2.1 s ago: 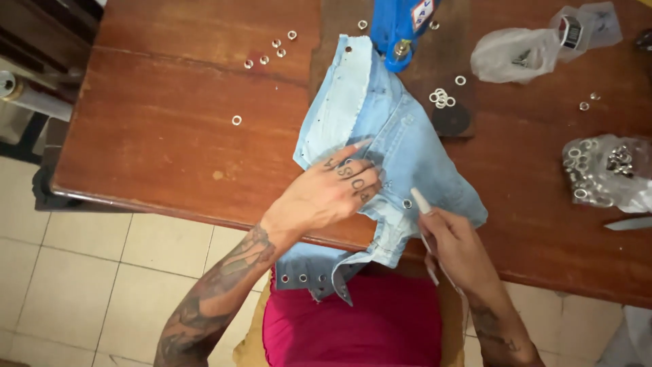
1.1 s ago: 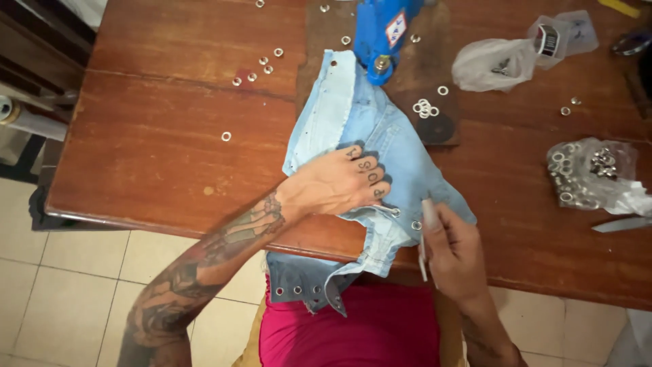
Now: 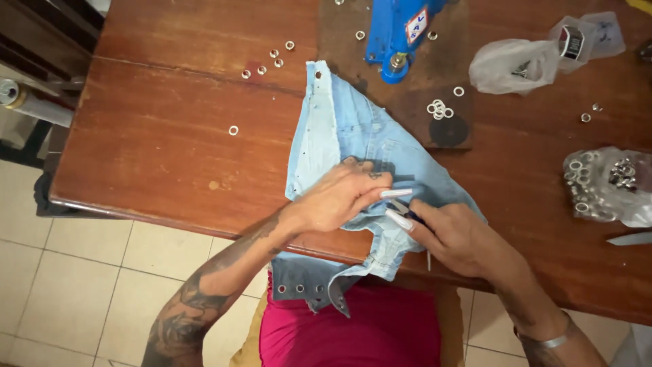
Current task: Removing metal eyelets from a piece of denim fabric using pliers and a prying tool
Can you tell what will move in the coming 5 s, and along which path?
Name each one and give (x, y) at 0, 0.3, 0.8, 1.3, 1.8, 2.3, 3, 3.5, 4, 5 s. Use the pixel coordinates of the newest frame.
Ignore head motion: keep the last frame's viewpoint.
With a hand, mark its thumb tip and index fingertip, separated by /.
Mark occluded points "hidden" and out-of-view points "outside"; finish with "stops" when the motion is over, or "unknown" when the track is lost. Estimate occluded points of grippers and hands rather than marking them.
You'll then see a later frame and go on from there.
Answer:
light blue denim piece: (372, 175) (370, 173) (368, 173) (367, 173) (362, 168) (362, 176) stops
purple thread snips: (412, 214) (409, 214) (425, 212) (440, 211) (439, 220) (438, 230) (407, 215) (405, 212) (401, 213) (408, 194)
left hand: (386, 193)/(379, 201) (386, 192)/(377, 200) (393, 186)/(379, 197) (393, 181)/(376, 195) (389, 185)/(376, 198) (375, 190)/(368, 202) (378, 190)/(368, 205) stops
right hand: (406, 222)/(423, 230) (404, 222)/(428, 238) (425, 203)/(444, 227) (419, 196)/(443, 218) (409, 207)/(429, 230) (425, 247)/(450, 239) (404, 222)/(425, 231) (402, 215)/(427, 238) (401, 216)/(419, 241) (407, 200)/(414, 219)

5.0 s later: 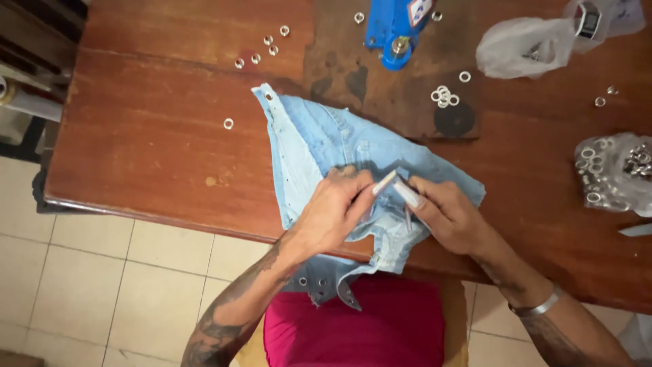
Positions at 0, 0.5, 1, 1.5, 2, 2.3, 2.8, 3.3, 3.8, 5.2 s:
light blue denim piece: (362, 173) (362, 173) (361, 173) (357, 174) (359, 173) (358, 172) (358, 170) (358, 172) (353, 174) (369, 190)
purple thread snips: (410, 188) (401, 208) (401, 210) (401, 208) (401, 205) (399, 207) (399, 208) (398, 209) (419, 216) (415, 233)
left hand: (378, 189)/(366, 204) (378, 191)/(362, 208) (378, 193)/(362, 208) (376, 193)/(362, 206) (376, 192)/(362, 207) (374, 192)/(361, 207) (376, 196)/(360, 207) (375, 196)/(359, 207) (361, 194)/(348, 201) (388, 212)/(365, 233)
right hand: (409, 194)/(416, 213) (404, 216)/(420, 228) (405, 213)/(414, 232) (403, 215)/(429, 230) (407, 211)/(421, 227) (405, 215)/(413, 227) (401, 219)/(423, 228) (403, 222)/(424, 228) (418, 223)/(437, 234) (395, 227)/(387, 243)

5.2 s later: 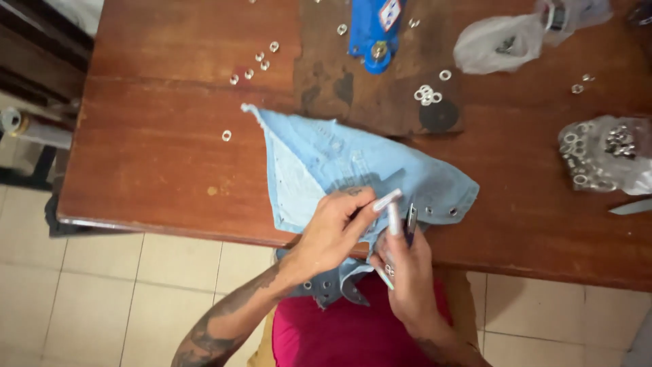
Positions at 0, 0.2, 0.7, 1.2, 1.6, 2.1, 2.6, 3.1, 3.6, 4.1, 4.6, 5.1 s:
light blue denim piece: (362, 183) (361, 189) (364, 192) (356, 191) (353, 186) (355, 199) (357, 192) (374, 210) (359, 209) (357, 213) (361, 208) (355, 229)
purple thread snips: (411, 224) (404, 230) (417, 230) (417, 225) (430, 209) (435, 215) (426, 208) (447, 218) (442, 197) (445, 208) (439, 190) (462, 191)
left hand: (381, 203)/(361, 225) (375, 201)/(355, 222) (366, 200)/(356, 219) (375, 200)/(360, 223) (378, 197)/(366, 222) (402, 214)/(395, 196) (410, 200)/(396, 202) (390, 174)/(378, 198) (398, 177)/(382, 199) (410, 194)/(383, 206) (396, 161)/(386, 184) (363, 216)/(385, 196)
right hand: (391, 220)/(385, 236) (386, 219)/(376, 237) (382, 232)/(396, 208) (394, 224)/(388, 218) (412, 194)/(403, 187) (419, 211)/(417, 205) (394, 189)/(397, 187) (416, 194)/(419, 183) (419, 174)/(405, 194) (424, 183)/(409, 196) (417, 178)/(417, 191) (435, 183)/(424, 190)

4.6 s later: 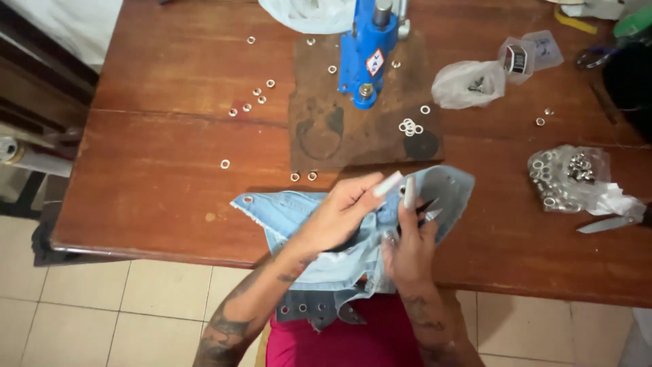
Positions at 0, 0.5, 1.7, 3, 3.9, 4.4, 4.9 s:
light blue denim piece: (351, 234) (346, 255) (347, 249) (342, 257) (339, 260) stops
purple thread snips: (423, 215) (444, 220) hidden (485, 182) stops
small clear plastic bag: (469, 85) (469, 85) (469, 85) (458, 89) (457, 91) (464, 76) (464, 76)
left hand: (382, 190)/(373, 211) (353, 242)/(373, 223) (340, 236)/(339, 235) (336, 244)/(335, 241) stops
right hand: (402, 205)/(402, 217) (418, 209)/(409, 215) (439, 167)/(440, 158) (397, 77)/(405, 60) (383, 72)/(383, 89) (390, 93)/(395, 89) (367, 91)/(380, 92)

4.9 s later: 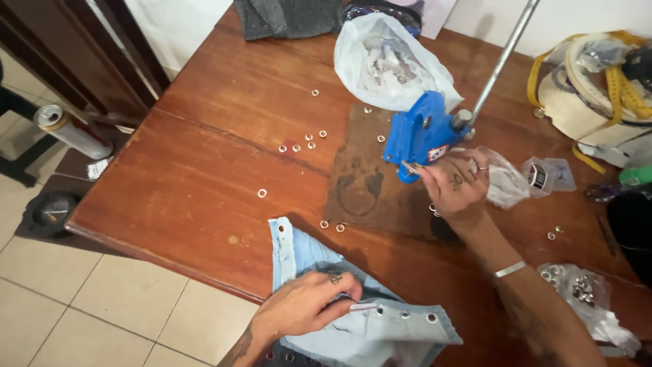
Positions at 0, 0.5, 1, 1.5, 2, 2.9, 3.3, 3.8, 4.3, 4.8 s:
light blue denim piece: (351, 318) (355, 314) (378, 308) (374, 289) (365, 272) (365, 251) (363, 249) (362, 253) (364, 253) (376, 251)
left hand: (351, 302)/(352, 298) (348, 298)/(348, 294) (405, 241)/(409, 221) (403, 204)/(391, 182) (393, 173)/(378, 157) (397, 150)/(392, 135) (403, 153)/(407, 133) (388, 183)/(410, 179) (397, 193)/(421, 177) (402, 185)/(424, 179)
right hand: (422, 169)/(430, 172) (428, 179)/(440, 164) (438, 254)/(432, 247) (442, 222)/(446, 217) (436, 191)/(440, 185) (430, 165)/(446, 166) (428, 166)/(443, 170) (421, 171)/(442, 166) (422, 173)/(443, 167) (504, 196)/(515, 190)

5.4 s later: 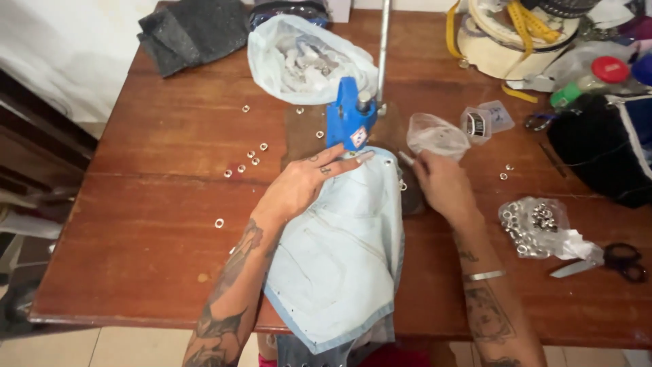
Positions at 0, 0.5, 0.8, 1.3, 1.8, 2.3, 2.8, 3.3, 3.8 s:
left hand: (337, 176)/(364, 164) (338, 178)/(361, 166) (338, 177)/(361, 167) (338, 177)/(359, 169) (335, 175)/(358, 169) (333, 177)/(359, 170) (331, 175)/(359, 175) (330, 179)/(349, 176) unknown
right hand: (412, 162)/(420, 167) (360, 156)/(359, 146) (358, 155)/(358, 145) (357, 152)/(358, 141) (354, 158)/(350, 149) (350, 159)/(351, 151) (353, 158)/(352, 147) (353, 157)/(351, 147) (360, 158)/(355, 144)

